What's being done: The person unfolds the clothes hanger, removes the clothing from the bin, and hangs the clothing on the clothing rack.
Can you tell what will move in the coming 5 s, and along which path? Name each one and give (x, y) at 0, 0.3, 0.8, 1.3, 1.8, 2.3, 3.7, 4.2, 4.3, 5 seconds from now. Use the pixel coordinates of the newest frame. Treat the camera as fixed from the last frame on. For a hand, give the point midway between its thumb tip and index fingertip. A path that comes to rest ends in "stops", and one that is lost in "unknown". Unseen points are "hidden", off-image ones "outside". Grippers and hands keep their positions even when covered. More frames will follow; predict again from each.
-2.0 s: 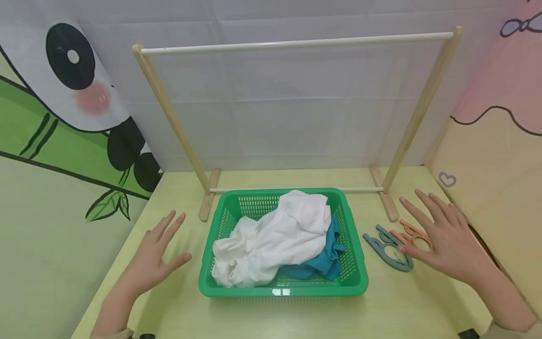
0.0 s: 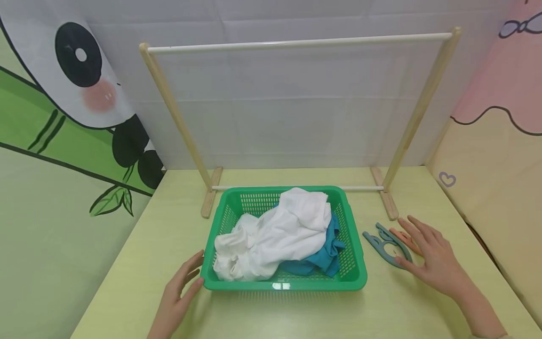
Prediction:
teal folding clothes hanger: (390, 248) (390, 248) (390, 248) (390, 248) (389, 246) (388, 245) (386, 243) (385, 243) (385, 243) (388, 230)
right hand: (388, 239) (386, 243) (383, 248) (382, 247) (383, 248) (382, 247) (378, 245) (384, 243) (385, 242) (395, 229)

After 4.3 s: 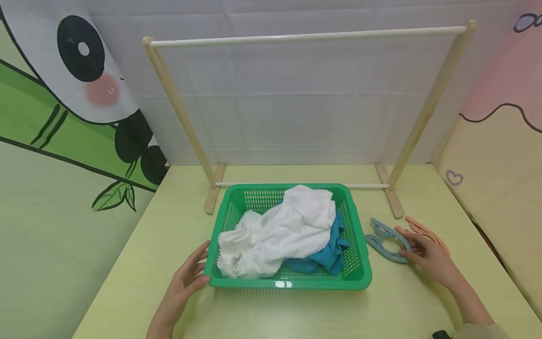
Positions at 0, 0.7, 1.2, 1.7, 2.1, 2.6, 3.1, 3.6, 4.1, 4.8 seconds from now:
teal folding clothes hanger: (390, 242) (394, 229) (397, 218) (394, 204) (385, 194) (372, 180) (358, 170) (343, 168) (329, 167) (321, 166)
left hand: (202, 258) (202, 257) (202, 257) (202, 258) (202, 257) (203, 258) (202, 257) (204, 258) (204, 257) (231, 187)
right hand: (390, 241) (400, 229) (403, 220) (403, 207) (395, 198) (382, 184) (368, 173) (353, 170) (341, 171) (333, 172)

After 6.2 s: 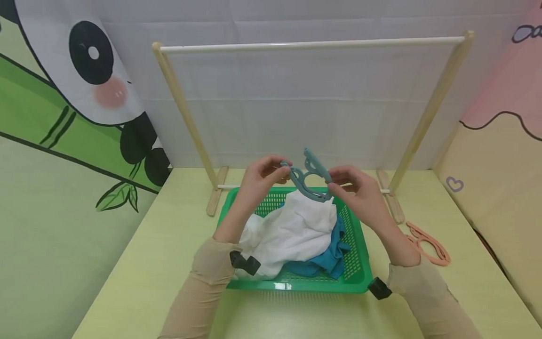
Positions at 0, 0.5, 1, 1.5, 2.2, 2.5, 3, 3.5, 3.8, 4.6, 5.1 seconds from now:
teal folding clothes hanger: (310, 180) (312, 187) (310, 187) (310, 187) (306, 183) (305, 181) (304, 178) (303, 174) (302, 171) stops
left hand: (283, 167) (289, 171) (286, 172) (272, 167) (254, 164) (250, 165) (244, 167) (240, 170) (239, 172) (242, 176) (239, 180)
right hand: (321, 179) (313, 169) (312, 168) (329, 161) (341, 160) (345, 162) (346, 166) (347, 168) (347, 170) (341, 176) (329, 183)

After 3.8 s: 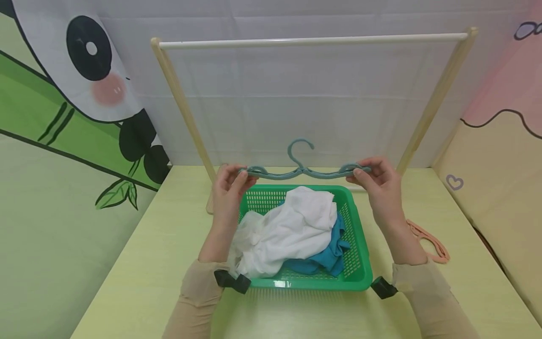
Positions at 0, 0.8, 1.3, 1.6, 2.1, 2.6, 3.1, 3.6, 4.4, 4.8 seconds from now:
left hand: (239, 169) (242, 174) (239, 178) (238, 179) (239, 181) (239, 183) (244, 185) stops
right hand: (347, 168) (341, 174) (330, 181) (324, 187) (322, 191) (326, 185) (334, 173) (342, 168) (338, 163) (346, 157)

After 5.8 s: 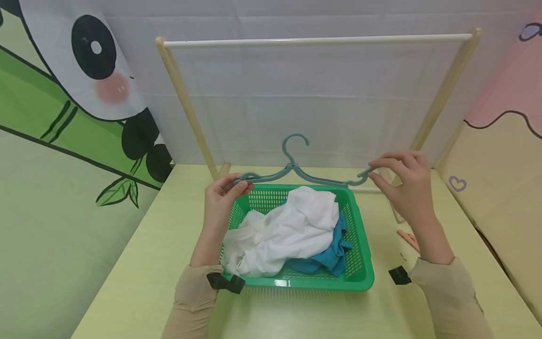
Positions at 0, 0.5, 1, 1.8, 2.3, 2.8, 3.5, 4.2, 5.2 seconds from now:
teal folding clothes hanger: (295, 167) (290, 162) (290, 157) (296, 161) (299, 163) (296, 170) (298, 176) (304, 172) (307, 173)
left hand: (240, 179) (238, 178) (237, 176) (244, 177) (246, 178) (244, 185) (257, 187) (268, 183) (249, 168)
right hand: (362, 169) (365, 170) (367, 174) (355, 183) (340, 183) (336, 189) (337, 192) (344, 186) (346, 194)

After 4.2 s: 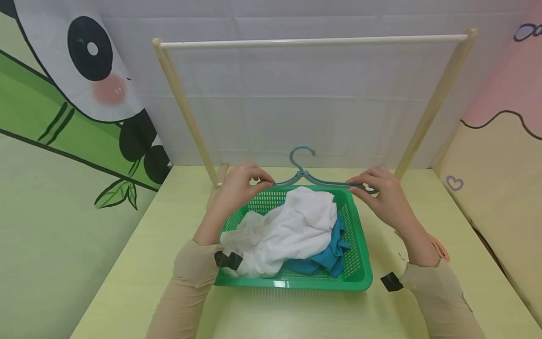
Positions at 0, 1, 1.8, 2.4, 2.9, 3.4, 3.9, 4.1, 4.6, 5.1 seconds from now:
teal folding clothes hanger: (302, 173) (305, 175) (309, 169) (306, 175) (309, 173) (313, 168) (319, 161) stops
left hand: (266, 185) (247, 170) (241, 166) (234, 163) (225, 156) (212, 161) (210, 169) (212, 170) (213, 171) (224, 173)
right hand: (342, 188) (344, 196) (348, 189) (345, 192) (347, 192) (352, 189) (355, 185) stops

